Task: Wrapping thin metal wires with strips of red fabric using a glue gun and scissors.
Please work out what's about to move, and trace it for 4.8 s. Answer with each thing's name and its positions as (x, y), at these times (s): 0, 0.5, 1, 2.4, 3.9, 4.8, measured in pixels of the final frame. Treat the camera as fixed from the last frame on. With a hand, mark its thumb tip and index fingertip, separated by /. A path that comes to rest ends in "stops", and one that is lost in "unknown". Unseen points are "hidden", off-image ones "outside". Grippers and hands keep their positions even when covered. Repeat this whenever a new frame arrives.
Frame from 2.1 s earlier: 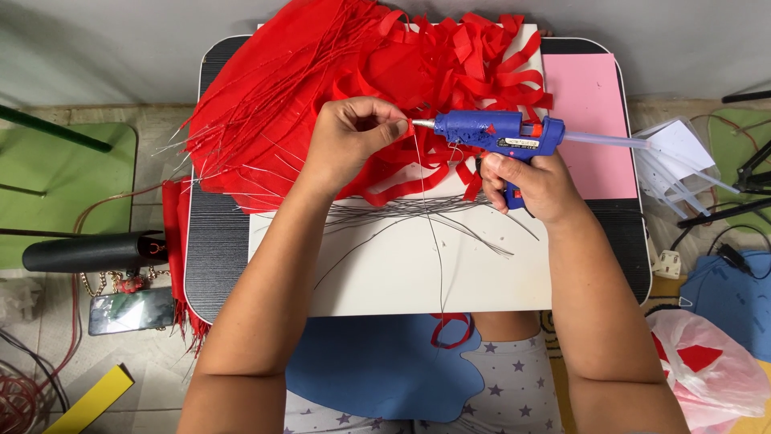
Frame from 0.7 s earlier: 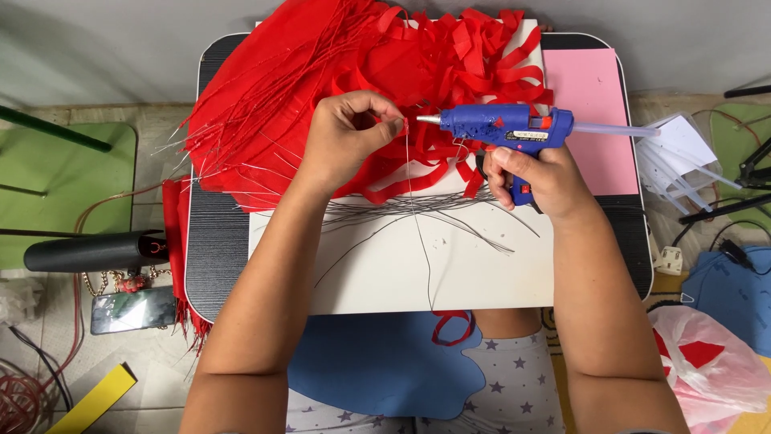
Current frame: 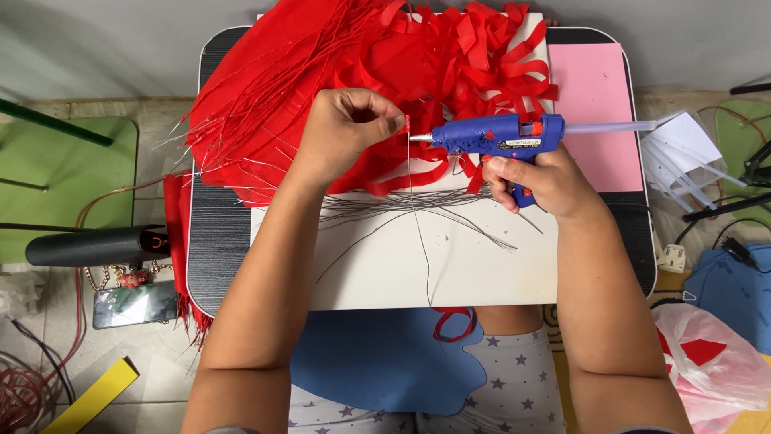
blue hot glue gun: (499, 135) (502, 137) (547, 108) (587, 113) stops
thin metal wire: (416, 215) (418, 213) (422, 213) (473, 153) (479, 161) (470, 169)
red fabric strip: (392, 142) (393, 144) (388, 139) (440, 177) (464, 184) (454, 188)
left hand: (403, 123)/(404, 117) (406, 123)/(404, 116) (405, 127)/(403, 124) (444, 173)/(446, 158) (453, 186)/(455, 170) (445, 178)/(450, 169)
right hand: (489, 161)/(496, 181) (493, 164)/(496, 179) (544, 136)/(572, 113) (486, 159)/(468, 159) (496, 144)/(488, 158) (483, 166)/(482, 171)

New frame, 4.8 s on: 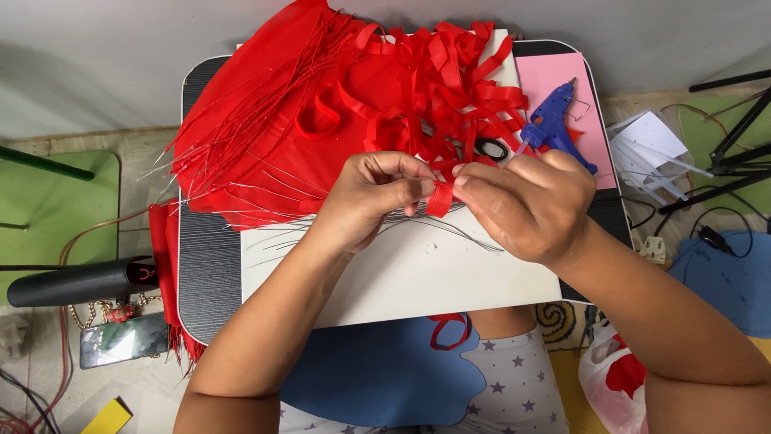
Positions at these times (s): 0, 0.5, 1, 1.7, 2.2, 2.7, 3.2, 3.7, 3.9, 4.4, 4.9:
thin metal wire: (453, 180) (459, 183) (456, 188) (461, 188) (462, 183) (454, 196) (466, 189) (463, 188) (461, 188) (455, 192) (569, 104)
red fabric strip: (440, 199) (444, 206) (441, 205) (447, 199) (449, 196) (441, 208) (454, 201) (451, 203) (449, 204) (437, 216) (439, 198)
left hand: (430, 190)/(434, 180) (434, 193)/(437, 192) (429, 186)/(437, 192) (443, 192)/(443, 184) (447, 194)/(441, 181) (439, 211)/(445, 164) (448, 194)/(443, 159) (442, 200)/(459, 155) (444, 207)/(458, 158) (439, 208)/(457, 170) (434, 206)/(447, 140)
right hand: (465, 176)/(464, 181) (475, 189)/(475, 193) (479, 201)/(483, 199) (477, 211)/(477, 195) (471, 205)/(482, 205) (454, 227)/(484, 228) (470, 214)/(491, 214) (467, 214)/(489, 218) (468, 212)/(482, 214) (459, 194)/(472, 207) (498, 195)/(493, 201)

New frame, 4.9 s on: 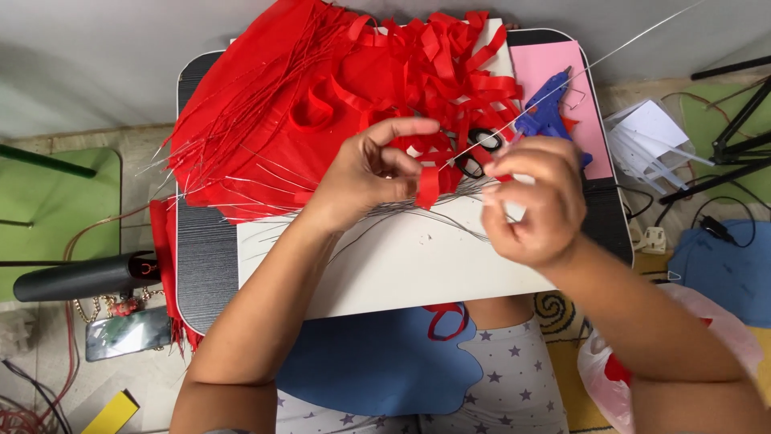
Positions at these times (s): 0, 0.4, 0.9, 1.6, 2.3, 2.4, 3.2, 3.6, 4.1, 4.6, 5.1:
thin metal wire: (554, 89) (485, 97) (438, 71) (500, 93) (453, 142) (435, 172) (539, 126) (494, 152) (454, 169) (453, 181) (461, 189)
red fabric strip: (428, 187) (417, 178) (513, 200) (529, 236) (424, 181) (429, 178) (447, 181) (444, 182) (442, 183) (474, 182) (454, 202)
left hand: (422, 194)/(435, 129) (413, 185)/(420, 112) (397, 162)/(395, 102) (426, 179)/(427, 125) (423, 181)/(426, 130) (425, 181)/(430, 129) (441, 182)/(444, 175) (440, 182)/(441, 179) (439, 185)/(441, 182) (445, 191)/(447, 179) (446, 193)/(455, 217)
right hand: (482, 181)/(478, 187) (424, 191)/(429, 179) (568, 232)/(584, 239) (434, 193)/(438, 177) (428, 176)/(443, 193) (436, 169)/(447, 187) (457, 172)/(466, 183) (454, 171)/(461, 178) (449, 172)/(456, 182) (466, 158)/(468, 172) (460, 203)/(463, 205)

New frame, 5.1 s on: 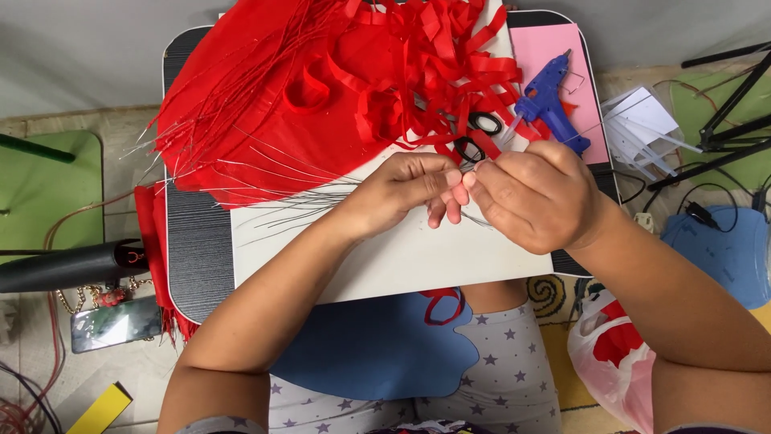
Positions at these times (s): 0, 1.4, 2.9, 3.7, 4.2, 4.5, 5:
thin metal wire: (472, 170) (469, 166) (456, 156) (459, 163) (457, 160) (463, 155) (456, 158)
red fabric strip: (464, 183) (463, 187) (483, 163) (490, 168) (472, 179) (501, 154) (485, 167)
left hand: (456, 175)/(464, 199) (456, 176)/(472, 191) (454, 165)/(449, 165) (457, 171)/(451, 170) (446, 158)/(465, 198) (450, 159)/(451, 153) (448, 165)/(462, 183)
right hand: (471, 184)/(474, 186) (467, 179)/(472, 179) (473, 139)/(463, 153) (473, 147)/(461, 160) (466, 148)/(463, 165) (474, 140)/(473, 148) (482, 140)/(470, 153)

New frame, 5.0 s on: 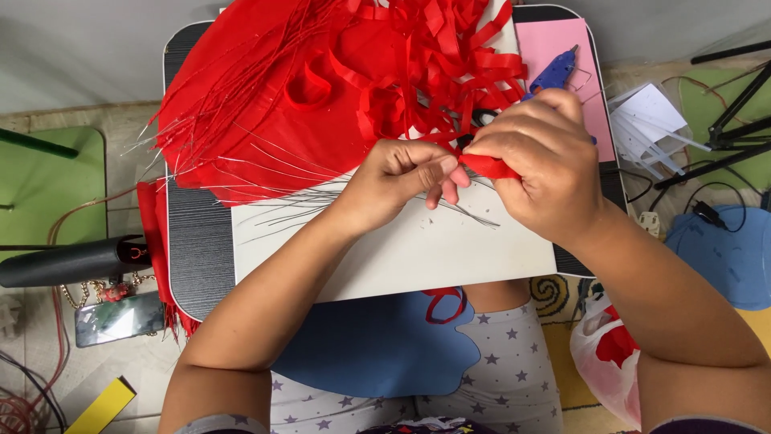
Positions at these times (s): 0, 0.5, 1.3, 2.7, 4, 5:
thin metal wire: (459, 157) (468, 162) (478, 160) (476, 158) (480, 189) (454, 195)
red fabric strip: (489, 166) (507, 153) (521, 164) (512, 173) (538, 224) (467, 283)
left hand: (451, 164)/(465, 182) (457, 162)/(460, 156) (462, 184)/(468, 149) (458, 159)/(463, 160) (465, 171)/(470, 172) (440, 131)/(445, 121)
right hand: (486, 139)/(474, 152) (483, 151)/(483, 156) (517, 141)/(497, 155) (488, 146)/(485, 158) (494, 191)/(482, 196) (458, 189)/(441, 192)

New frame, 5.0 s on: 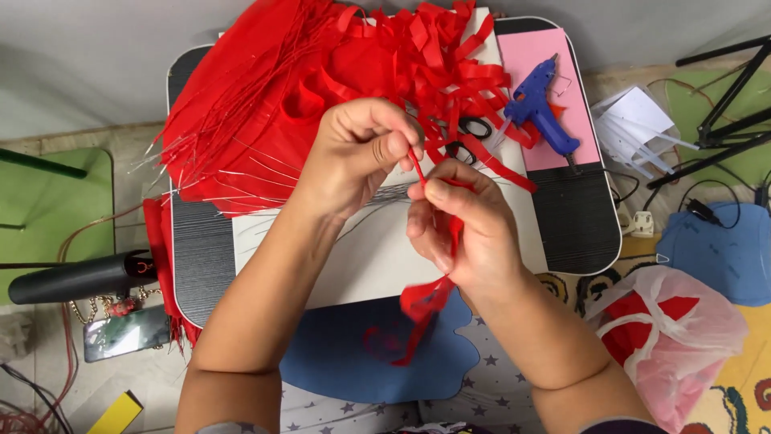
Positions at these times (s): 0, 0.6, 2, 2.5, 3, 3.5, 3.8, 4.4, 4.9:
thin metal wire: (428, 197) (434, 208) (522, 191) (498, 165) (442, 67) (420, 100) (453, 121) (400, 178) (403, 181)
red fabric strip: (443, 277) (413, 273) (518, 169) (495, 167) (465, 182) (416, 96) (494, 171) (410, 207) (419, 216)
left hand: (411, 139)/(416, 130) (436, 165)/(425, 160) (474, 250)/(494, 267) (435, 267)/(447, 265) (417, 77)/(431, 59) (402, 70)/(402, 73) (390, 36)/(387, 28) (384, 93)/(406, 79) (383, 85)/(397, 89)
right hand: (430, 191)/(416, 194) (437, 189)/(428, 182) (627, 71)/(613, 68) (542, 99)/(541, 87) (459, 61)/(464, 51) (435, 98)/(430, 96) (433, 89)/(426, 104) (397, 142)/(389, 144) (401, 141)/(388, 143)

